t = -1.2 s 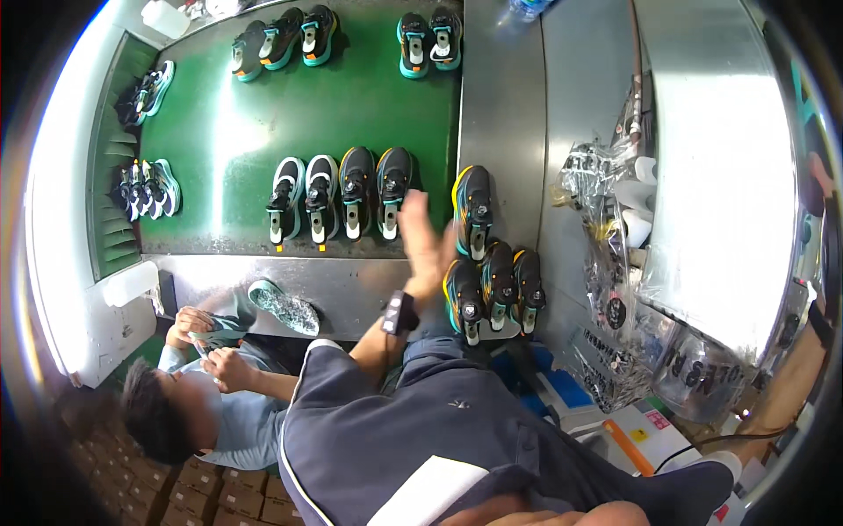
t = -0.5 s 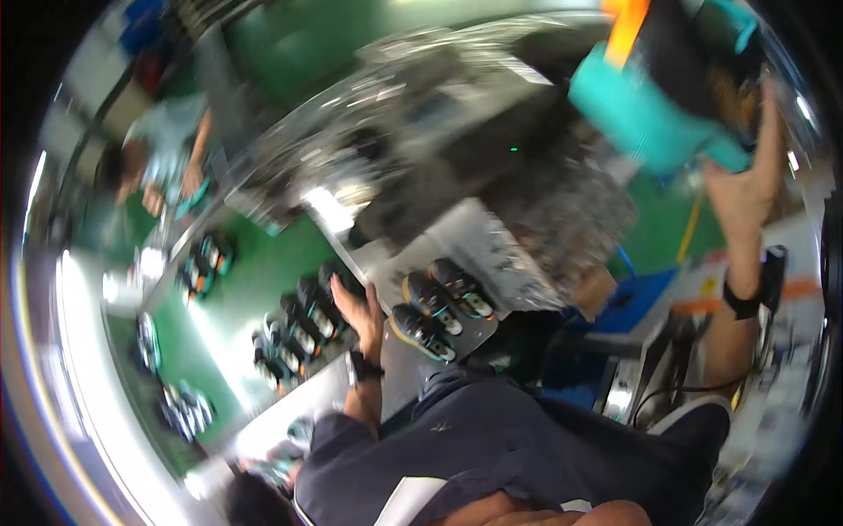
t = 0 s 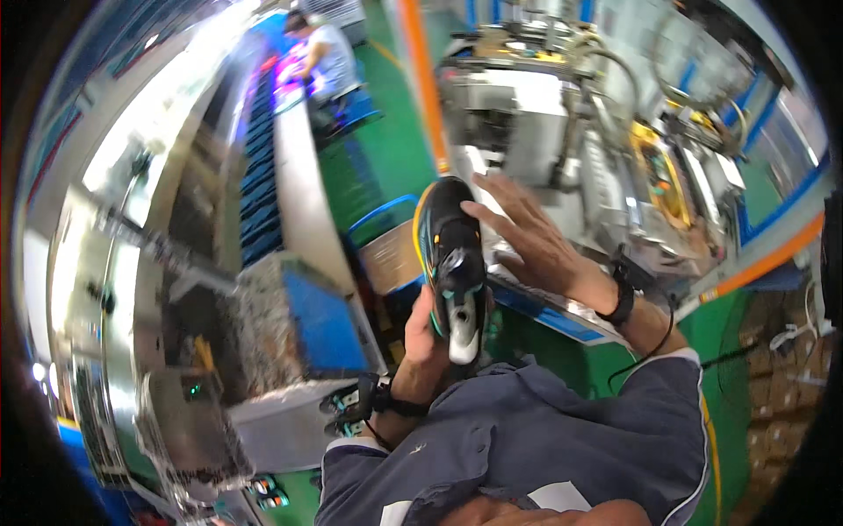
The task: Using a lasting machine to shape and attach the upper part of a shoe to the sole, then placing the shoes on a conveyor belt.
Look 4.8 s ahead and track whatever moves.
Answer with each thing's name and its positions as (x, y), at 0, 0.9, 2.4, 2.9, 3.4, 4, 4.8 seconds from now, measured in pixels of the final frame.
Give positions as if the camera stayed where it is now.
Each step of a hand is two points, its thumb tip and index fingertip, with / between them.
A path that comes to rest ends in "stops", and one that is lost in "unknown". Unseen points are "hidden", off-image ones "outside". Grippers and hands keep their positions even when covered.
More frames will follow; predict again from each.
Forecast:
black sneaker with teal and yellow sole: (452, 263) (612, 148) (595, 166) (595, 166) (595, 166) (595, 166) hidden
black sneaker with teal and yellow sole: hidden (697, 222) (363, 457) (345, 476) (334, 466) stops
black sneaker with teal and yellow sole: (378, 441) (378, 441) (378, 441) (378, 441) (381, 437) (344, 445) (327, 446)
black sneaker with teal and yellow sole: (356, 424) (356, 424) (356, 424) (356, 424) (356, 424) (356, 424) (337, 419)
left hand: (429, 284)/(462, 264) (615, 161)/(601, 153) (368, 466)/(367, 465) (378, 481)/(356, 476) (377, 445)/(367, 454) (339, 442)/(335, 456) (339, 416)/(332, 428)
right hand: (493, 268)/(474, 211) (705, 217)/(715, 211) (491, 236)/(491, 228) (554, 247)/(557, 243) (550, 248)/(553, 243) (542, 234)/(548, 225) (245, 248)/(237, 234)

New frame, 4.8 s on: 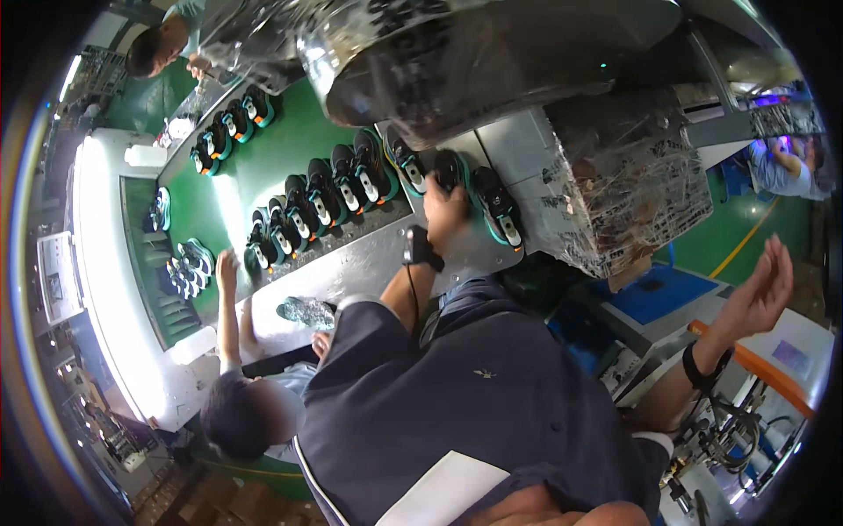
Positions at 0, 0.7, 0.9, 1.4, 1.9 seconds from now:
black sneaker with teal and yellow sole: (450, 178) (432, 150) (432, 150) (432, 150) hidden
left hand: (461, 187)/(436, 172) (507, 211)/(480, 180) (485, 203)/(469, 181) (474, 140)/(473, 127) (462, 144)/(452, 130)
right hand: (764, 258)/(776, 250) (793, 240)/(800, 227) unknown

